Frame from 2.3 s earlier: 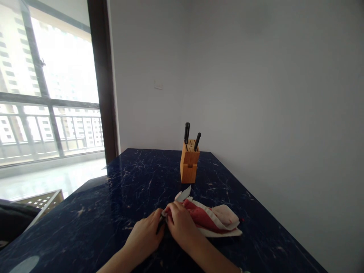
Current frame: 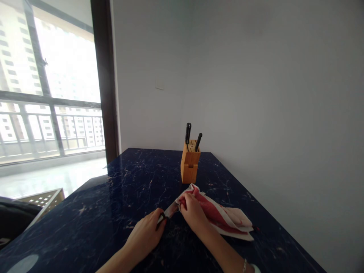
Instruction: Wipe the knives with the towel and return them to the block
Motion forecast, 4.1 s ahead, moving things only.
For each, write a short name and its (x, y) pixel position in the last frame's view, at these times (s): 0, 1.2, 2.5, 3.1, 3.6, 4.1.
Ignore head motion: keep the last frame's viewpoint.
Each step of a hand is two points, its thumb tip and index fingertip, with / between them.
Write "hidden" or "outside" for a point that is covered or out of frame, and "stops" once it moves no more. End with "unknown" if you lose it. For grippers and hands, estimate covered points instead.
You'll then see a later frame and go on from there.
red and white towel: (217, 215) (208, 222) (226, 221) (228, 220) (218, 220) (210, 226)
right hand: (184, 204)/(179, 201) (171, 216)/(166, 215) (191, 195)/(187, 192) (196, 192)/(193, 191) (181, 206)/(177, 204) (170, 215)/(165, 214)

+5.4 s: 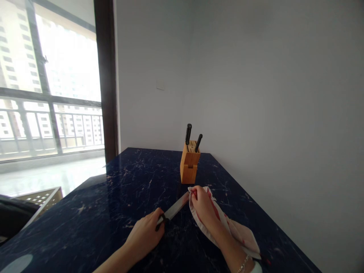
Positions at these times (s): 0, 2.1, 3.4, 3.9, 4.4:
red and white towel: hidden (225, 223) (218, 224) (214, 226) (212, 227)

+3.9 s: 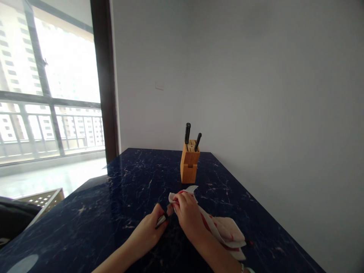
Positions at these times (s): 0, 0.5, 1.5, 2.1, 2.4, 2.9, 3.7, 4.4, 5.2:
red and white towel: (214, 226) (212, 227) (212, 227) (213, 227) (210, 227) (208, 226) (224, 224) (218, 224) (210, 228)
right hand: (176, 204)/(173, 202) (177, 205)/(172, 203) (177, 208)/(172, 206) (178, 205)/(173, 203) (175, 209)/(170, 206) (173, 214)/(167, 212) (192, 192)/(190, 191) (182, 203)/(177, 201) (174, 209)/(168, 206)

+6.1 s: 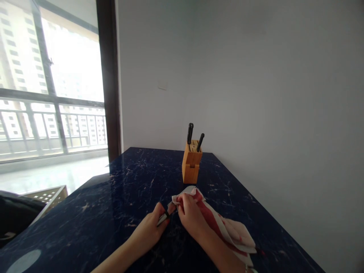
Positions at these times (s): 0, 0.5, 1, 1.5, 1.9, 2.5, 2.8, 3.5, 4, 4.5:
chef's knife with black and silver handle: (172, 206) (162, 188) (165, 184) (161, 183) (150, 194) (150, 196) (156, 202) (149, 196) (156, 189) (149, 196)
red and white towel: (220, 225) (216, 227) (211, 226) (211, 226) (211, 226) (218, 223) (211, 225) (218, 224) stops
left hand: (167, 219)/(165, 218) (162, 201)/(160, 202) (161, 200)/(168, 194) (156, 194)/(156, 200) (150, 192)/(144, 207) (156, 195)/(153, 212) (164, 203)/(163, 217) (152, 193)/(149, 212) (158, 195)/(158, 207) (151, 191)/(152, 183)
right hand: (182, 207)/(177, 202) (179, 206)/(176, 205) (156, 229)/(162, 206) (171, 210)/(167, 200) (178, 202)/(176, 192) (186, 196)/(186, 196) (176, 204)/(175, 205) (186, 200)/(184, 198) (175, 201)/(174, 201) (180, 201)/(179, 198)

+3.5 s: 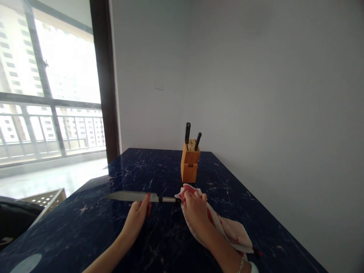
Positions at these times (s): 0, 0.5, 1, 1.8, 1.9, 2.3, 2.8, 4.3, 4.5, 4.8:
chef's knife with black and silver handle: (148, 197) (154, 189) (147, 197) (153, 202) (154, 202) (150, 200) (142, 192) (208, 133) (199, 144) (199, 148)
red and white towel: (217, 222) (213, 222) (214, 222) (206, 225) (206, 225) (208, 223) (190, 211) stops
left hand: (150, 194)/(148, 212) (156, 195)/(157, 208) (149, 191)/(150, 184) (158, 200)/(157, 192) (159, 200)/(158, 192) (154, 196)/(155, 190) (138, 191)/(142, 183) (153, 197)/(159, 203) stops
right hand: (184, 199)/(182, 197) (173, 200)/(172, 201) (178, 201)/(178, 198) (173, 203)/(170, 204) (172, 205)/(169, 204) (175, 206)/(171, 197) (166, 212)/(171, 188) (208, 120)/(211, 123) (199, 125)/(201, 131) (204, 140)/(203, 139)

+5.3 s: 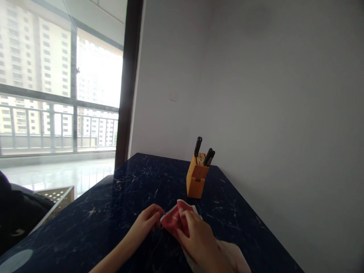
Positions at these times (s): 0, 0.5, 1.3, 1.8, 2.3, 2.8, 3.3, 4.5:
left hand: (163, 213)/(166, 216) (166, 220)/(171, 219) (178, 205)/(180, 204) (168, 221)/(169, 212) (171, 223)/(171, 211) (164, 211)/(163, 211) (168, 216)/(168, 209) (164, 235)/(174, 239)
right hand: (181, 228)/(179, 217) (235, 243)/(228, 240) (237, 231)/(231, 226) (209, 221)/(209, 222) (195, 206)/(196, 206) (180, 248)/(178, 241) (227, 240)/(223, 231) (247, 246)/(246, 242)

